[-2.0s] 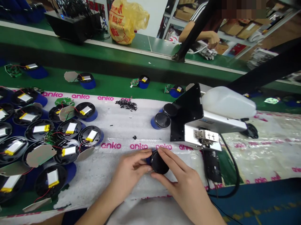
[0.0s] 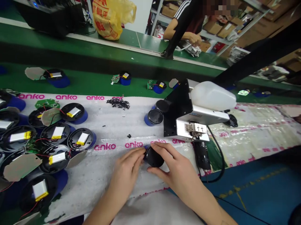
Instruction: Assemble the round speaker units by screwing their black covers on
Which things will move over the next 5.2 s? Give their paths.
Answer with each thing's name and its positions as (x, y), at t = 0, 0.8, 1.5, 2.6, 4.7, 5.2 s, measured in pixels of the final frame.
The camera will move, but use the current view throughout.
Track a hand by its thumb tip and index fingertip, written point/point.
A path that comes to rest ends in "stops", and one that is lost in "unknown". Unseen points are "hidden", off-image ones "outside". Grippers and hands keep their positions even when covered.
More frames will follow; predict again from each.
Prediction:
round blue speaker unit with black cover: (154, 156) (157, 154) (167, 147) (167, 149) (169, 150) (165, 151)
black electric screwdriver: (202, 154) (203, 154) outside (264, 185) (260, 157) outside
left hand: (140, 155)/(147, 151) (168, 151)/(157, 144) (177, 147)/(168, 140) (174, 147)/(175, 145) (170, 145)/(176, 150) (170, 169)/(172, 141)
right hand: (151, 165)/(150, 146) (200, 148)/(202, 141) outside/(283, 122) (281, 186)/(236, 157) (250, 156)/(233, 137) unknown

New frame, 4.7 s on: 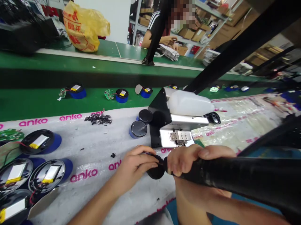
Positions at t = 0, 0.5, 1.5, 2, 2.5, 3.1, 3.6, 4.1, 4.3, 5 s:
round blue speaker unit with black cover: (155, 167) (153, 166) (153, 170) (153, 167) (153, 165) (154, 166) (154, 164) (154, 166) (153, 164) (146, 171)
black electric screwdriver: (235, 177) outside (288, 169) outside outside hidden (300, 123) outside (282, 155) hidden
left hand: (155, 160)/(162, 166) (160, 187)/(159, 153) (159, 187)/(164, 160) unknown

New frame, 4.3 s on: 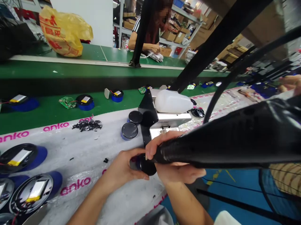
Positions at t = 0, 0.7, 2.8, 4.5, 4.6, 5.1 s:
round blue speaker unit with black cover: (145, 164) (140, 171) hidden hidden hidden hidden
black electric screwdriver: (230, 139) outside (206, 185) (274, 175) (258, 175) (177, 155)
round blue speaker unit with battery: (22, 103) (22, 103) outside (131, 174) (132, 175) (134, 178)
left hand: (150, 181)/(153, 158) (138, 180)/(147, 160) outside (108, 186)/(113, 163) (108, 186)/(114, 165) (123, 188)/(108, 161)
right hand: (204, 182)/(165, 142) outside/(246, 157) (191, 182)/(201, 178) outside (273, 156)/(287, 156) (174, 142)/(183, 130)

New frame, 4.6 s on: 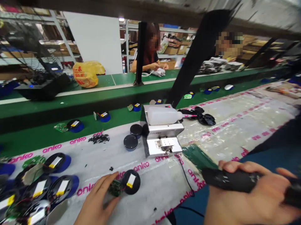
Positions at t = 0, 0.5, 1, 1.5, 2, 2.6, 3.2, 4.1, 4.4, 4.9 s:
black electric screwdriver: (252, 185) (182, 167) (181, 163) stops
round blue speaker unit with battery: (131, 182) (115, 182) (123, 175) (118, 176) (145, 161) (154, 168) (123, 199) (107, 177) (108, 175) (104, 176)
green and grey circuit board: (115, 187) (119, 184) (119, 185) (125, 185) (133, 187) (132, 188) (126, 193) stops
left hand: (113, 193)/(118, 173) (121, 191)/(111, 167) (121, 190)/(117, 171) (96, 172)/(100, 168) (109, 141)/(112, 141) (108, 144)/(109, 144) (116, 179)/(115, 174) (117, 187)/(121, 187) (116, 194)/(121, 190) (114, 193)/(121, 192)
right hand: (252, 162)/(272, 162) (175, 152)/(186, 140) (162, 182)/(156, 174) (131, 194)/(124, 175) (137, 186)/(129, 181) (136, 190)/(129, 181) (128, 193)/(122, 182) (130, 194)/(123, 183) (130, 193)/(123, 184) (126, 192)/(121, 185)

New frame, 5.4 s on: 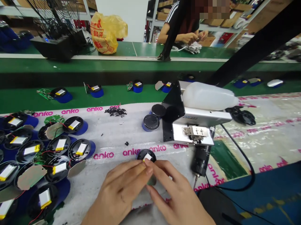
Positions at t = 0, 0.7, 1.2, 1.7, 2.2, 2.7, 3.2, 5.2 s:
round blue speaker unit with battery: (146, 159) (144, 166) (142, 168) (143, 168) (141, 168) (144, 168) (146, 166) (149, 162)
green and grey circuit board: (150, 176) (153, 169) (149, 180) (152, 174) (146, 167) (146, 166) (145, 167) (150, 162)
left hand: (129, 177)/(147, 166) (141, 180)/(145, 153) (147, 181)/(149, 155) (149, 161)/(150, 156) (144, 166)/(146, 151) (143, 161)/(146, 151) (145, 161)/(145, 152) (155, 161)/(142, 152)
right hand: (151, 184)/(144, 160) (150, 175)/(151, 161) (147, 187)/(146, 167) (151, 182)/(149, 165) (149, 175)/(141, 165) (149, 175)/(139, 166) (149, 171)/(143, 164) (243, 160)/(258, 136)

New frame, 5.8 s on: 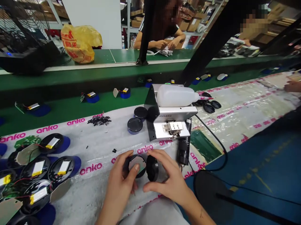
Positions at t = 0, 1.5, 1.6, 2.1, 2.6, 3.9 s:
black electric screwdriver: (184, 146) (184, 146) (184, 146) (184, 146) (184, 146) (261, 103)
round blue speaker unit with battery: (135, 166) (133, 169) (132, 168) (132, 168) (135, 168) (151, 159)
round black cover: (152, 168) (137, 168) (136, 167) (135, 167) (137, 167) (153, 159)
left hand: (139, 162)/(134, 154) (131, 166)/(135, 152) (127, 169)/(132, 152) (135, 179)/(132, 152) (137, 166)/(134, 158) (156, 158)/(157, 151)
right hand: (145, 192)/(148, 153) (140, 179)/(130, 157) (139, 178)/(127, 158) (140, 174)/(127, 157) (154, 171)/(146, 160) (276, 137)/(207, 111)

